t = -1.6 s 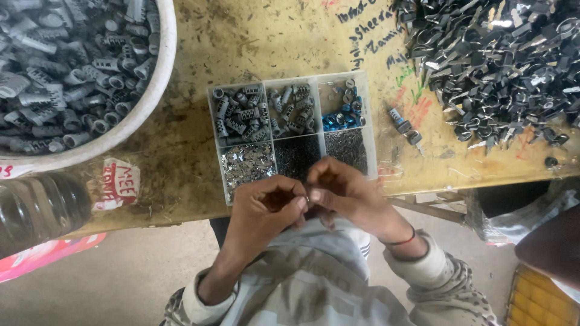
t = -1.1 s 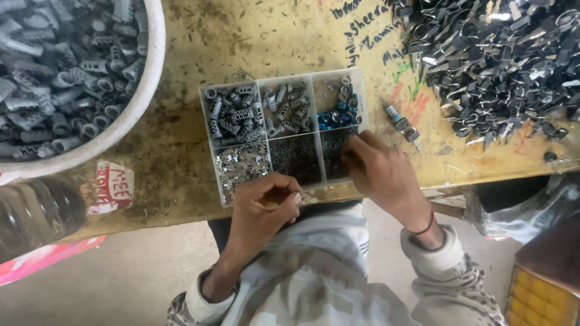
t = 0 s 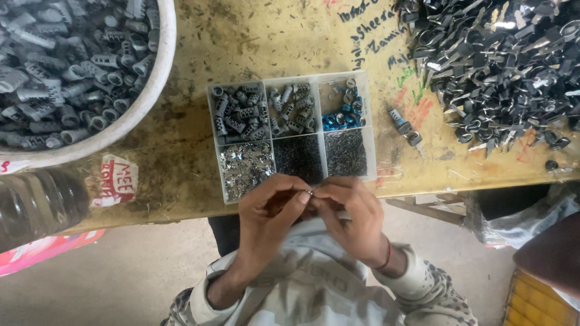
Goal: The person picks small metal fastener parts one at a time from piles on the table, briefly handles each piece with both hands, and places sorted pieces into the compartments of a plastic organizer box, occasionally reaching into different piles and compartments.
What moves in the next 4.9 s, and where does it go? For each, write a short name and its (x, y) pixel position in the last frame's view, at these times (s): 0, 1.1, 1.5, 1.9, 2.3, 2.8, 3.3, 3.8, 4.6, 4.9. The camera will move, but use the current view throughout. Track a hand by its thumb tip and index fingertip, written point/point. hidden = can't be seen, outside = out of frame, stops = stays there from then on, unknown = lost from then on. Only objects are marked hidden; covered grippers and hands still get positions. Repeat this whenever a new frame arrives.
small metal lock insert: (310, 192) (296, 204) (300, 196) (301, 197) hidden hidden hidden hidden hidden hidden
grey lock barrel: hidden hidden (313, 184) (307, 196) (301, 190) (306, 205) (309, 195) (302, 191) (316, 206) (313, 214)
blue lock cap: hidden hidden hidden hidden hidden hidden hidden (350, 129) (327, 191) (318, 215)
left hand: (303, 197)/(306, 192) (292, 207)/(293, 206) (297, 195)/(298, 193) (298, 200)/(293, 200) (301, 195)/(295, 192) (302, 213)/(303, 204) (303, 201)/(306, 192) (298, 201)/(304, 192) (309, 227)/(320, 203) (313, 220)/(314, 204)
right hand: (320, 195)/(323, 187) (300, 105)/(308, 91) (320, 199)/(304, 175) (328, 192)/(305, 184) (330, 200)/(308, 183) (342, 113)/(346, 105) (334, 125)/(342, 116) (352, 136)/(341, 128) (322, 217)/(328, 195) (332, 248)/(323, 186)

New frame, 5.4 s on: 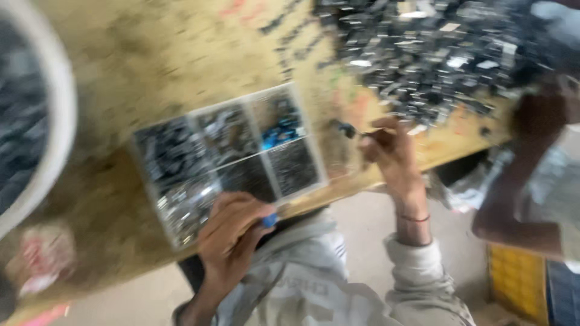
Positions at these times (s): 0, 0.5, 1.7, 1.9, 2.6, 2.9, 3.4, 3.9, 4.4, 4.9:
small metal lock insert: hidden hidden hidden hidden (254, 201) (242, 196) (254, 202) (257, 205) (261, 214) (260, 223)
left hand: (272, 222)/(265, 206) (255, 232)/(253, 215) (198, 223)/(190, 220) (199, 229)/(186, 230) (247, 206)/(247, 193) (235, 204)/(234, 192) (247, 209)/(247, 197) (250, 214)/(251, 200) (257, 217)/(257, 211) (253, 222)/(255, 219)
right hand: (367, 143)/(375, 125) (268, 237)/(275, 208) (262, 197)/(258, 188) (256, 198)/(254, 190) (266, 197)/(261, 200) (260, 194)/(258, 199) (261, 195)/(259, 204) (263, 204)/(258, 208) (265, 212)/(269, 199) (296, 179)/(295, 169)

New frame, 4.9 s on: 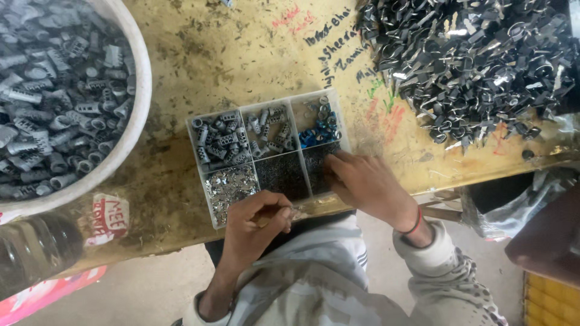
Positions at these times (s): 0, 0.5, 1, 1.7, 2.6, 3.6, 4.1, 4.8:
small metal lock insert: (294, 213) (300, 196) (302, 203) (301, 205) (298, 205) (290, 211) (294, 210) hidden
left hand: (287, 211)/(289, 208) (294, 201)/(297, 194) (295, 207)/(297, 201) (295, 210)/(294, 202) (292, 211)/(292, 204) (284, 210)/(287, 211) (293, 216)/(289, 216) (304, 225)/(296, 209)
right hand: (330, 176)/(330, 166) (311, 206)/(309, 195) (310, 208)/(309, 201) (313, 219)/(310, 202) (310, 211)/(307, 198) (303, 205)/(291, 187) (317, 202)/(295, 197) (308, 224)/(302, 201)

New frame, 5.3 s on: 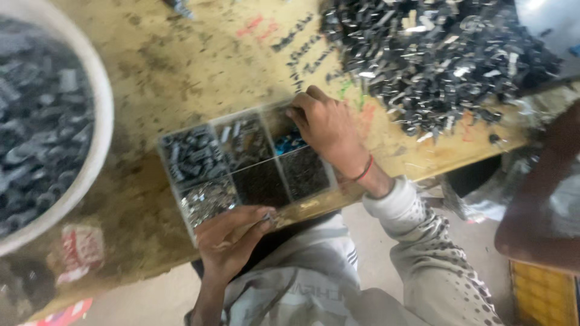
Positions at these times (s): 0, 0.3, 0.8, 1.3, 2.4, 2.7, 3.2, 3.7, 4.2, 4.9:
grey lock barrel: (268, 216) (278, 215) (276, 224) (280, 220) (245, 223) (267, 225) (277, 222) (278, 225) (280, 208) hidden
blue lock cap: hidden (284, 210) (279, 224) hidden (253, 223) (273, 225) (283, 221) (283, 225) (282, 208) hidden
pair of black-headed keys: hidden hidden hidden hidden hidden (420, 52) (354, 98) (378, 95) (291, 196) hidden
left hand: (265, 222)/(262, 211) (273, 223)/(274, 214) (260, 235)/(266, 223) (279, 234)/(278, 208) (254, 226)/(256, 213) (272, 233)/(271, 215) (282, 230)/(283, 209) (283, 234)/(282, 214) (272, 215)/(270, 199) (276, 214)/(270, 188)
right hand: (288, 111)/(294, 108) (289, 205)/(274, 202) (285, 223)/(294, 209) (287, 229)/(286, 205) (348, 73)/(351, 68) (429, 53)/(425, 58) (362, 109)/(366, 96) (385, 100)/(389, 87) (301, 198)/(291, 180) (328, 158)/(324, 130)

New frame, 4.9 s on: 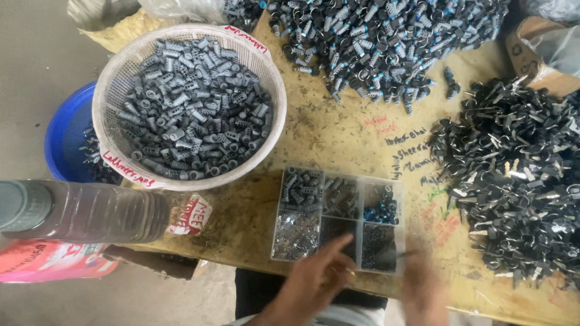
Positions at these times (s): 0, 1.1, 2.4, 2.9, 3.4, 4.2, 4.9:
left hand: (345, 278)/(351, 252) (293, 252)/(291, 238) (336, 262)/(337, 255) (331, 260)/(333, 261) (333, 266)/(335, 262) (340, 266)/(345, 266) (336, 274)/(339, 273)
right hand: (406, 253)/(411, 227) (336, 253)/(338, 249) (348, 262)/(351, 254) (384, 262)/(380, 244) (380, 250)/(381, 244) (351, 274)/(356, 268) (347, 279)/(345, 270)

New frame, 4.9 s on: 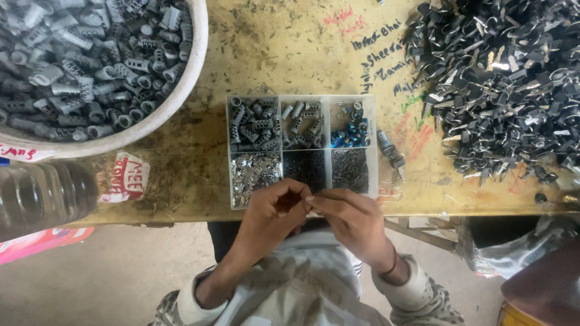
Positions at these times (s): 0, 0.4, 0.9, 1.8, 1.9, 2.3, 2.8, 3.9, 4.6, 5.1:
grey lock barrel: (383, 140) (383, 140) (383, 140) (383, 140) (383, 140) (383, 140) (383, 140) (383, 140) (384, 143) (347, 175)
pair of black-headed keys: (396, 159) (396, 159) (396, 159) (396, 159) (396, 159) (396, 159) (396, 159) (396, 159) (401, 155) (344, 196)
grey lock barrel: hidden hidden (315, 192) (308, 203) (304, 204) (301, 193) (302, 194) (314, 216) (310, 208) (313, 208)
left hand: (307, 205)/(310, 203) (303, 205)/(307, 207) (302, 195)/(303, 197) (308, 217)/(304, 199) (299, 210)/(297, 197) (299, 197)/(301, 193) (298, 197)/(294, 201) (309, 219)/(318, 195) (314, 210)/(316, 198) (317, 214)/(317, 196)
right hand: (319, 208)/(315, 201) (316, 138)/(303, 131) (315, 200)/(314, 182) (312, 215)/(312, 192) (320, 215)/(313, 192) (361, 114)/(366, 111) (360, 112)/(364, 108) (325, 220)/(321, 192) (396, 162)/(409, 156) (342, 205)/(376, 185)

